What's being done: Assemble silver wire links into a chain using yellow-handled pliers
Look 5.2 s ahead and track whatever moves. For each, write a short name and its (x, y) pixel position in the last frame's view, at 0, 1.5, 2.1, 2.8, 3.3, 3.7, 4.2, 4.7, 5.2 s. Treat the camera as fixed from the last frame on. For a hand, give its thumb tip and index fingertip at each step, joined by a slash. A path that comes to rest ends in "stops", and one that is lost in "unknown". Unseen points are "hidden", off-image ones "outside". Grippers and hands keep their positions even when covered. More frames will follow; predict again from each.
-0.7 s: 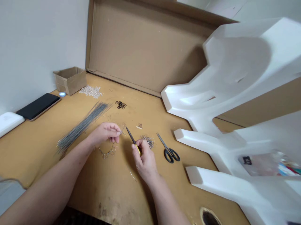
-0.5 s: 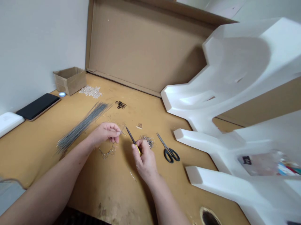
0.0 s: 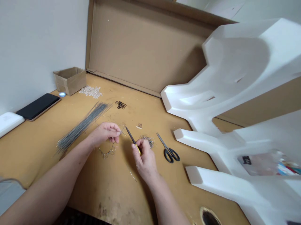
right hand: (134, 144)/(136, 148) (133, 142)/(133, 145) (130, 145)/(130, 149) (128, 147)/(128, 151) (134, 143)/(137, 149) (133, 145)/(136, 150) (131, 146)/(135, 152) (131, 147)/(135, 151) (130, 146)/(130, 150)

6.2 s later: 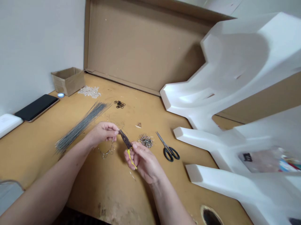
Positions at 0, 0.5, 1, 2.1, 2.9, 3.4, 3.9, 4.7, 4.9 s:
yellow-handled pliers: (129, 146) (129, 146) (128, 146) (134, 142) (131, 145) (127, 148) stops
left hand: (121, 134)/(118, 134) (122, 136)/(119, 137) (118, 137)/(117, 138) (120, 131)/(120, 132) (118, 135)/(114, 133) (118, 131)/(113, 130) (121, 132)/(115, 131) stops
right hand: (132, 142)/(134, 150) (133, 142)/(136, 151) (131, 143)/(133, 151) (133, 144)/(134, 151) (132, 147)/(133, 153) (127, 152)/(128, 153) (126, 152)/(126, 153) (126, 151)/(126, 154) (126, 151)/(128, 156)

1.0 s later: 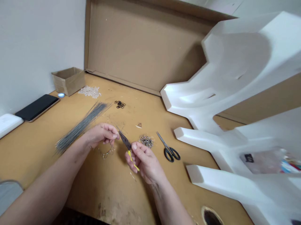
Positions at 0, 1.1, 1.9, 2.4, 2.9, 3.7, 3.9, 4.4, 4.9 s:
yellow-handled pliers: (128, 146) (134, 142) (132, 146) (127, 148) (127, 150) (127, 150) (128, 150) (134, 145) (130, 148)
left hand: (118, 137)/(118, 138) (120, 132)/(121, 132) (118, 135)/(114, 134) (118, 132)/(114, 131) (121, 133)/(116, 132) (120, 132)/(115, 131) (120, 133)/(116, 132) (119, 134)/(116, 133) (120, 136)/(117, 133)
right hand: (132, 144)/(133, 151) (134, 144)/(134, 151) (132, 147)/(134, 153) (127, 152)/(128, 153) (127, 152)/(127, 154) (127, 151)/(127, 154) (127, 151)/(128, 156) (134, 145)/(137, 152) (130, 151)/(130, 151)

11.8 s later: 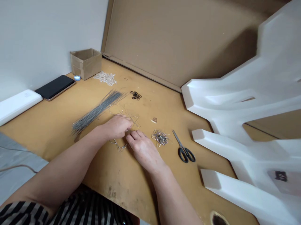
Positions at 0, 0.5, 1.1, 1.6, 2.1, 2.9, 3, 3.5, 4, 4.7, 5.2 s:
right hand: (131, 139)/(126, 140) (137, 136)/(131, 140) (134, 139)/(128, 138) (134, 140)/(130, 140) (138, 138)/(132, 140) (139, 138)/(131, 138) (136, 138)/(129, 138) (138, 138)/(131, 139) (137, 140)/(129, 140) (138, 136)/(136, 141) (137, 136)/(135, 140)

